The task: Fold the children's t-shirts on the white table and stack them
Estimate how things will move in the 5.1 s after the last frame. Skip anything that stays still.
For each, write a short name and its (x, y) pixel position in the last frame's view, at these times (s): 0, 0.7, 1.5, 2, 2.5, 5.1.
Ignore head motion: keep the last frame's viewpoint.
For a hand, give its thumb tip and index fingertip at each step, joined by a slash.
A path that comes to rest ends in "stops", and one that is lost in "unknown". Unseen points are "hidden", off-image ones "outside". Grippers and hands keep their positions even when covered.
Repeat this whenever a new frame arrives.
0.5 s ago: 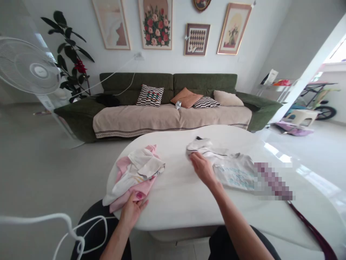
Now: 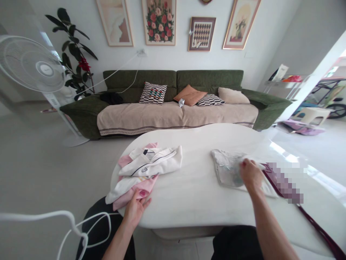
white t-shirt with pink print: (265, 189) (237, 171) (203, 190) (204, 196) (207, 187) (223, 161)
light grey t-shirt with blue print: (232, 168) (159, 161) (143, 158) (139, 161) stops
pink t-shirt: (135, 194) (130, 196) (124, 196) (129, 193) stops
left hand: (141, 191)/(142, 189) (166, 187)/(165, 175) (157, 169)/(153, 158) (184, 199)/(186, 202) (174, 142)/(175, 140) (176, 176)/(178, 173)
right hand: (240, 167)/(239, 168) (254, 186)/(261, 188) (217, 207)/(219, 202) (225, 198)/(224, 197) (272, 158)/(278, 160) (307, 194)/(305, 189)

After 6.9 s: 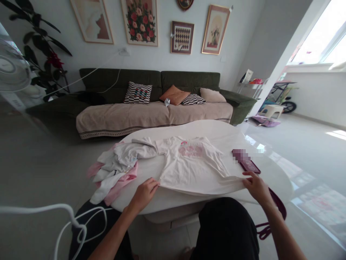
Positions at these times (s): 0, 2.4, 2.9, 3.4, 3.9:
white t-shirt with pink print: (194, 165) hidden (209, 111) (195, 165) (193, 164)

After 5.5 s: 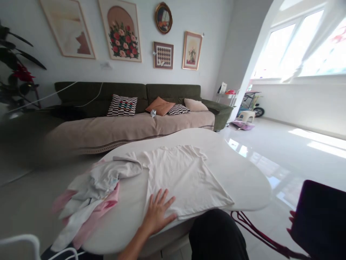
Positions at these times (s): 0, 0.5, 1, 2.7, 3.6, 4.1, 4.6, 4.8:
white t-shirt with pink print: (181, 179) (181, 179) (181, 179) (181, 179) (181, 179) (181, 179) (180, 172) (179, 169)
phone in purple case with strap: hidden hidden hidden (244, 162) (238, 173) stops

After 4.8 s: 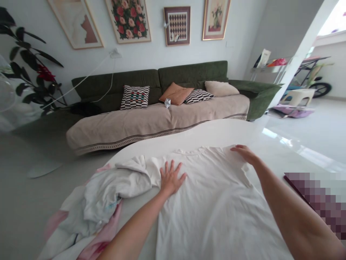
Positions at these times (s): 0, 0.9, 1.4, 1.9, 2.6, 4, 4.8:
white t-shirt with pink print: (211, 201) (208, 208) (208, 208) (221, 222) hidden (213, 221) (214, 227)
right hand: (230, 150)/(231, 151) (213, 156)/(214, 149) (182, 226)/(185, 201) outside/(178, 223) outside/(176, 228) outside outside/(243, 237)

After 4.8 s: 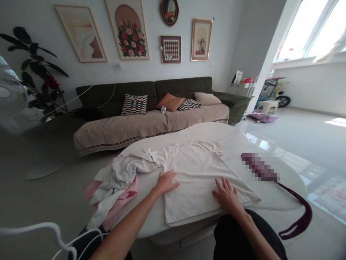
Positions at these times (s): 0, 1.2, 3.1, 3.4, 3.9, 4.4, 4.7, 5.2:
white t-shirt with pink print: (197, 179) (207, 171) (204, 171) (204, 171) (203, 172) (202, 171) (202, 171) (195, 174)
left hand: (178, 181)/(175, 172) (168, 139)/(167, 140) (190, 177)/(182, 165) stops
right hand: (213, 191)/(213, 181) (201, 195)/(197, 194) (192, 188)/(188, 181) (218, 149)/(220, 151) (213, 147)/(215, 149) (214, 144)/(217, 146) (214, 143)/(217, 142) (184, 151)/(185, 147)

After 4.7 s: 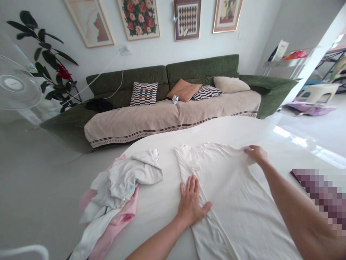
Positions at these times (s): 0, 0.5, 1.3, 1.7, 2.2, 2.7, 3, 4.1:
white t-shirt with pink print: (227, 195) (219, 206) (219, 212) (219, 212) (222, 244) outside (209, 227) outside
right hand: (245, 149)/(249, 147) (201, 159)/(201, 153) outside outside/(266, 249) outside outside (253, 226)/(245, 210) outside

